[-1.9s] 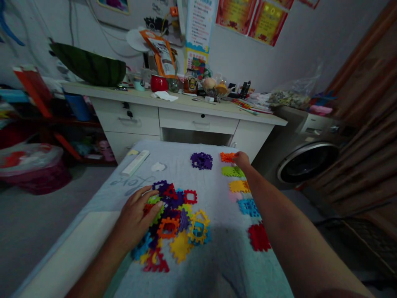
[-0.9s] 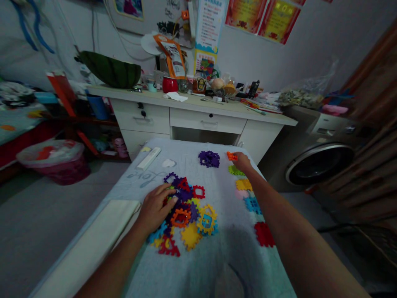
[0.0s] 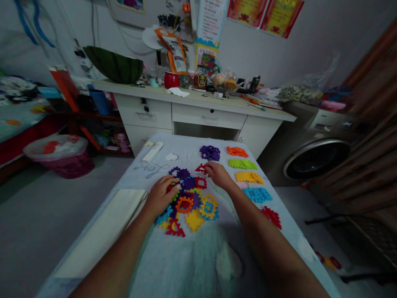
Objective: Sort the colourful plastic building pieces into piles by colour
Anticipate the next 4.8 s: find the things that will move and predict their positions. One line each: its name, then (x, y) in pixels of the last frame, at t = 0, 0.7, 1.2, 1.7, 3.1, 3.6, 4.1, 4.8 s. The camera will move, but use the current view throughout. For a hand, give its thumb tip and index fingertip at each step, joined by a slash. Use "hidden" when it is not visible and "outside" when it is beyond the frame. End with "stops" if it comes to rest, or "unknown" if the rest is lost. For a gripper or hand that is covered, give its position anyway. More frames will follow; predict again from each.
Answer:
red triangle piece: (201, 169) (269, 221) (266, 227) (266, 226) (270, 222) hidden hidden hidden
red square frame piece: (200, 183) (200, 183) (200, 183) (200, 183) (200, 183) (201, 183) (222, 186) (256, 217)
right hand: (206, 169)/(202, 171) (263, 210)/(261, 214) (259, 227)/(252, 215) (261, 228)/(257, 216) (260, 218)/(263, 210) (206, 190)/(201, 181) (223, 193)/(219, 183) (252, 220)/(247, 207)

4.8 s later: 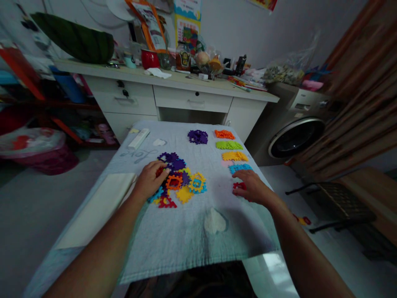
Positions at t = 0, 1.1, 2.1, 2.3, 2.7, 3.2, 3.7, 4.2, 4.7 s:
yellow open frame piece: (198, 181) (206, 172) (208, 172) (219, 160) (224, 157) hidden hidden hidden hidden
blue patterned square piece: (197, 184) (197, 184) (197, 184) (197, 184) (197, 184) (196, 184) (197, 180) (230, 167) (235, 170)
right hand: (235, 189)/(231, 179) (211, 168)/(209, 175) (211, 178)/(208, 167) (225, 163)/(219, 154) (231, 156)/(222, 149) (196, 192)/(192, 175) (198, 180)/(199, 175) (231, 162)/(230, 160) (237, 166)/(237, 167)

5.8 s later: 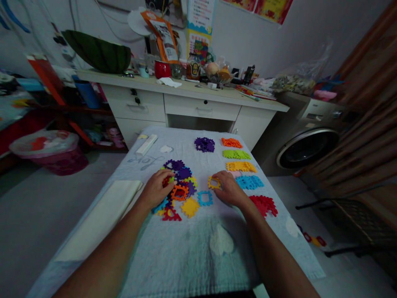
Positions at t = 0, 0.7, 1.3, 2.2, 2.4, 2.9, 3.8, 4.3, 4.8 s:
yellow square frame piece: (214, 182) (228, 166) hidden hidden hidden hidden hidden hidden hidden
blue square frame piece: (205, 199) (205, 199) (206, 196) (239, 182) (238, 184) hidden hidden hidden hidden
orange square frame piece: (180, 193) (180, 193) (180, 193) (180, 193) (180, 193) (180, 193) (209, 179) stops
left hand: (175, 182)/(175, 177) (175, 181)/(175, 177) (174, 180)/(175, 176) (174, 180)/(175, 176) (173, 179)/(174, 175) (161, 175)/(166, 173) (172, 179)/(173, 176) (170, 176)/(173, 171) (174, 184)/(176, 175)
right hand: (217, 190)/(212, 179) (233, 170)/(227, 164) (208, 205)/(203, 192) (243, 188)/(236, 177) (244, 188)/(235, 177) (187, 194)/(183, 185) (217, 179)/(215, 174) (213, 187)/(208, 172) (210, 187)/(208, 172)

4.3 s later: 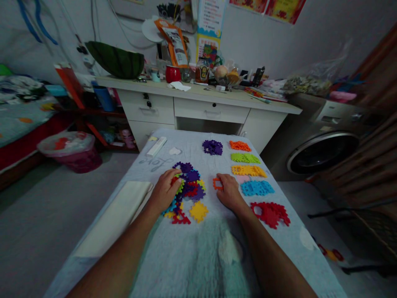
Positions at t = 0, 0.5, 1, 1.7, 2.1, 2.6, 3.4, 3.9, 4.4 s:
orange square frame piece: (218, 184) (217, 184) (217, 184) (227, 163) (238, 147) (236, 144) hidden hidden hidden
purple plastic piece: hidden hidden hidden hidden hidden hidden (186, 167) (191, 170) (199, 161)
left hand: (180, 179)/(182, 173) (183, 187)/(185, 178) (185, 185)/(183, 176) (186, 185)/(187, 178) (183, 181)/(184, 178) (184, 184)/(183, 179) (175, 185)/(180, 177) (179, 182)/(177, 167) (179, 181)/(179, 169)
right hand: (221, 191)/(217, 176) (218, 191)/(216, 176) (218, 191)/(216, 176) (228, 169)/(224, 158) (238, 150)/(239, 146) (238, 145)/(237, 144) (220, 150)/(217, 149) (199, 176)/(193, 170) (202, 160)/(203, 158)

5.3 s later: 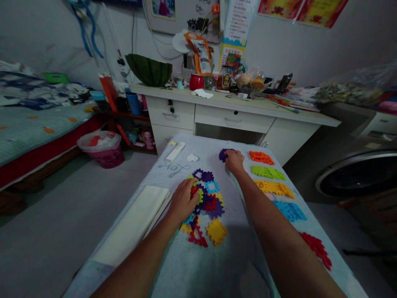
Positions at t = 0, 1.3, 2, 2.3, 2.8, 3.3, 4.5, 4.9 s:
purple frame piece: (198, 175) (233, 161) (233, 159) (232, 159) hidden hidden hidden hidden
purple solid square piece: (208, 176) (208, 176) (208, 176) (208, 176) (209, 176) (213, 171) (235, 165) (231, 166)
right hand: (229, 159)/(223, 154) (234, 158)/(230, 164) (236, 165)/(236, 158) (230, 164)/(226, 162) (212, 178)/(210, 173) (216, 170)/(219, 168) (237, 168)/(241, 163) (237, 170)/(237, 169)

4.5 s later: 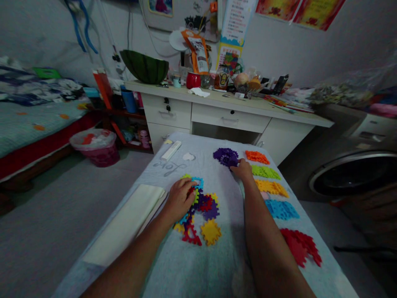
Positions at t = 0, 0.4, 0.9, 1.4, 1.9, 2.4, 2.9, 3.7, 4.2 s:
purple solid square piece: (231, 164) (227, 165) (215, 166) (215, 165) (223, 161) (223, 160) hidden hidden hidden
light blue cut-out piece: (198, 182) (198, 182) (198, 182) (198, 182) (198, 182) (198, 182) (199, 183) (265, 184) (281, 205)
left hand: (194, 192)/(198, 185) (194, 192)/(198, 185) (193, 191)/(195, 180) (194, 190)/(195, 181) (193, 191)/(195, 181) (193, 190)/(191, 182) (183, 193)/(189, 176) (200, 196)/(199, 186) (199, 195)/(197, 182)
right hand: (233, 167)/(237, 162) (232, 169)/(233, 168) (223, 166)/(220, 164) (218, 169)/(216, 169) (224, 160)/(225, 158) (221, 162)/(218, 159) (204, 184)/(200, 181) (263, 182)/(259, 181) (289, 205)/(278, 199)

